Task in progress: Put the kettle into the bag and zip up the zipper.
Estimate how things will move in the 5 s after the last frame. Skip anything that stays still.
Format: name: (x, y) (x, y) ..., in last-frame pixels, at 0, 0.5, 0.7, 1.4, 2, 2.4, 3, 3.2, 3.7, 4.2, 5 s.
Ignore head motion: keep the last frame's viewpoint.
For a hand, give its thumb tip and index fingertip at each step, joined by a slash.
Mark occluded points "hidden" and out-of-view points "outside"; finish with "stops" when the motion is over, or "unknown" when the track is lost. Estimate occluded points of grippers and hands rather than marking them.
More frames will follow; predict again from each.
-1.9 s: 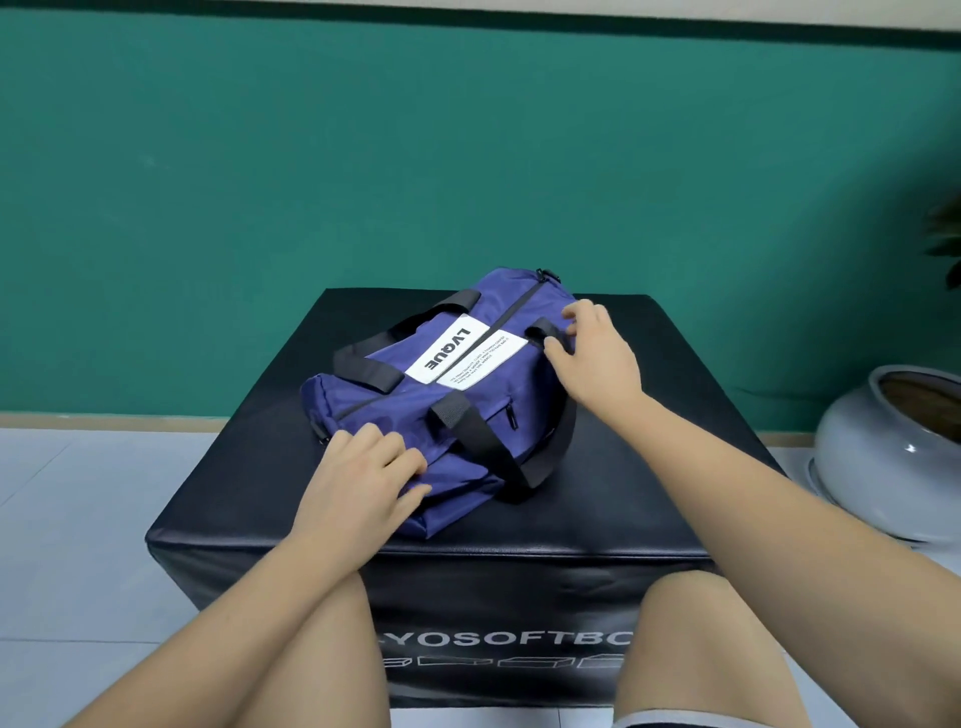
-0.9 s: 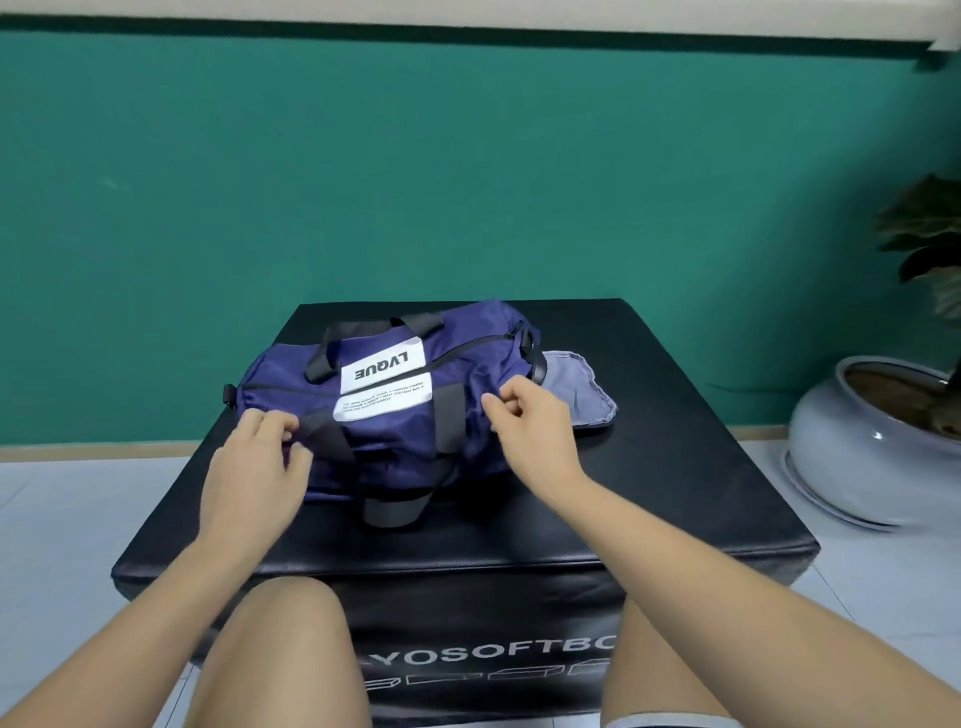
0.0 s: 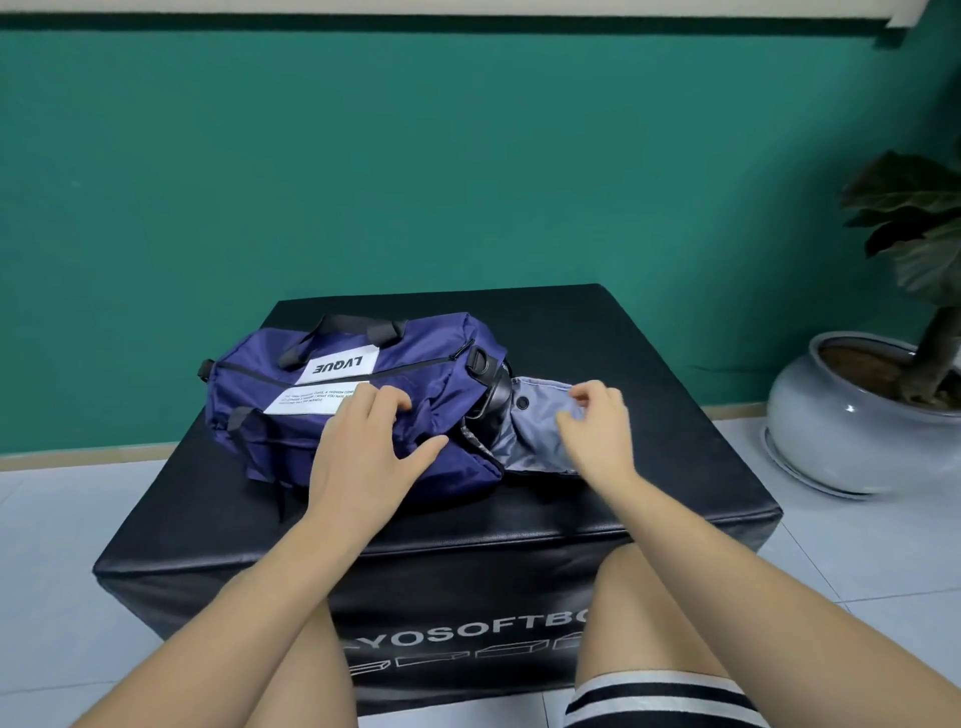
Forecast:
purple duffel bag: (360, 405) (364, 402) (368, 402) (352, 436) (356, 440) (356, 436) (356, 437) (358, 440) (355, 443) stops
left hand: (440, 441)/(405, 416) (421, 404)/(405, 399) (413, 406)/(412, 372) (435, 419)/(428, 420) (451, 437)/(419, 425) (451, 437)/(420, 426) (417, 424)/(386, 418) (415, 430)/(385, 423) (415, 435)/(401, 390) (381, 441)/(381, 395) (430, 426)/(454, 409)
right hand: (567, 418)/(569, 404) (572, 409)/(579, 414) (534, 408)/(555, 417) (411, 494)/(447, 514) (519, 439)/(519, 434) (506, 440)/(506, 455) (523, 420)/(525, 435) (509, 416)/(516, 437) (503, 406)/(516, 424) (480, 429)/(498, 430) (479, 433)/(480, 430)

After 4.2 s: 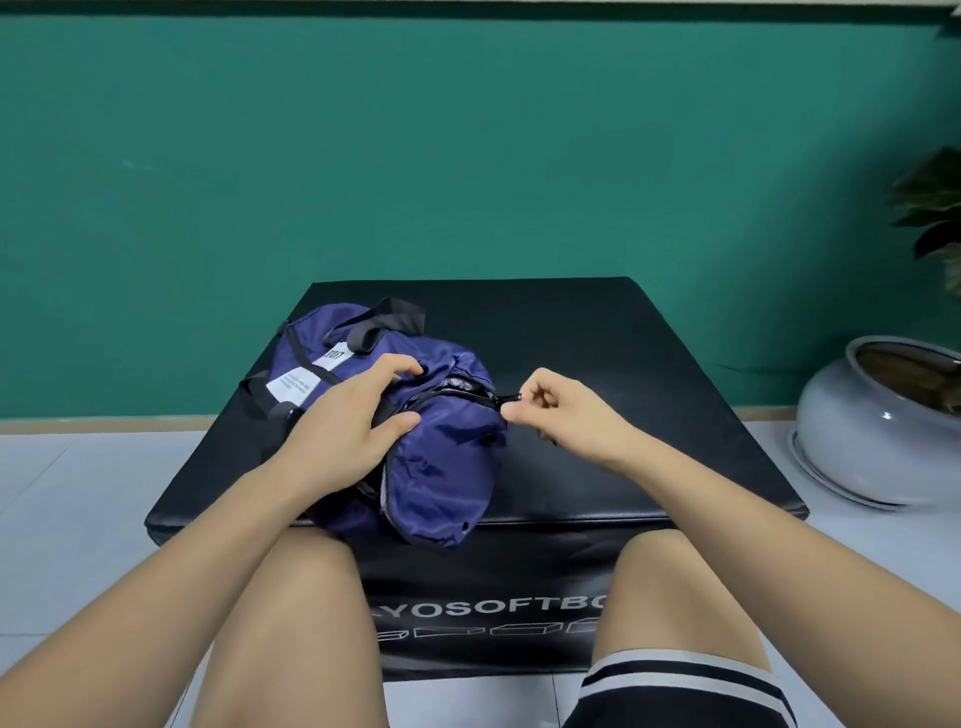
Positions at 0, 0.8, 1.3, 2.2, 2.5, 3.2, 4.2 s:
left hand: (416, 416)/(417, 372) (462, 404)/(485, 389) (492, 404)/(497, 406) (463, 377)/(452, 383) (437, 383)/(422, 393) (429, 382)/(412, 399) (388, 452)/(373, 476)
right hand: (509, 410)/(527, 412) (508, 414)/(508, 412) (520, 408)/(520, 421) (521, 407)/(522, 414) (499, 410)/(506, 405) (472, 376)/(479, 371) (438, 433)/(431, 416)

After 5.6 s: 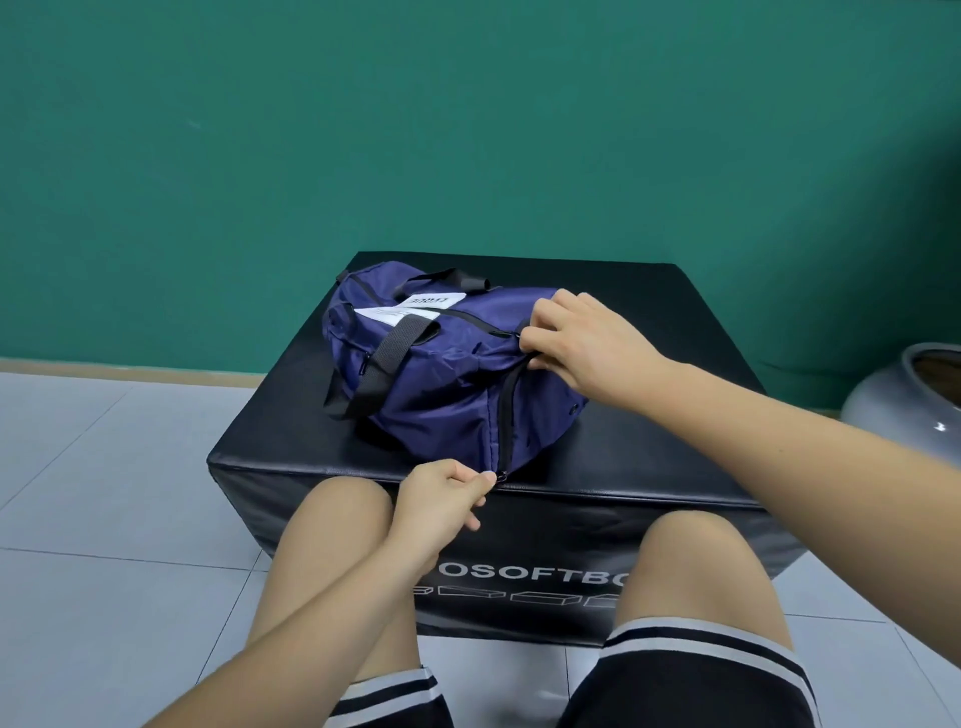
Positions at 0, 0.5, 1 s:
purple duffel bag: (451, 365) (474, 347) (477, 353)
left hand: (489, 474)/(482, 494) (394, 416)/(401, 423) (349, 316)/(354, 325)
right hand: (530, 357)/(536, 349) (628, 308)/(620, 296) (593, 315)/(604, 321)

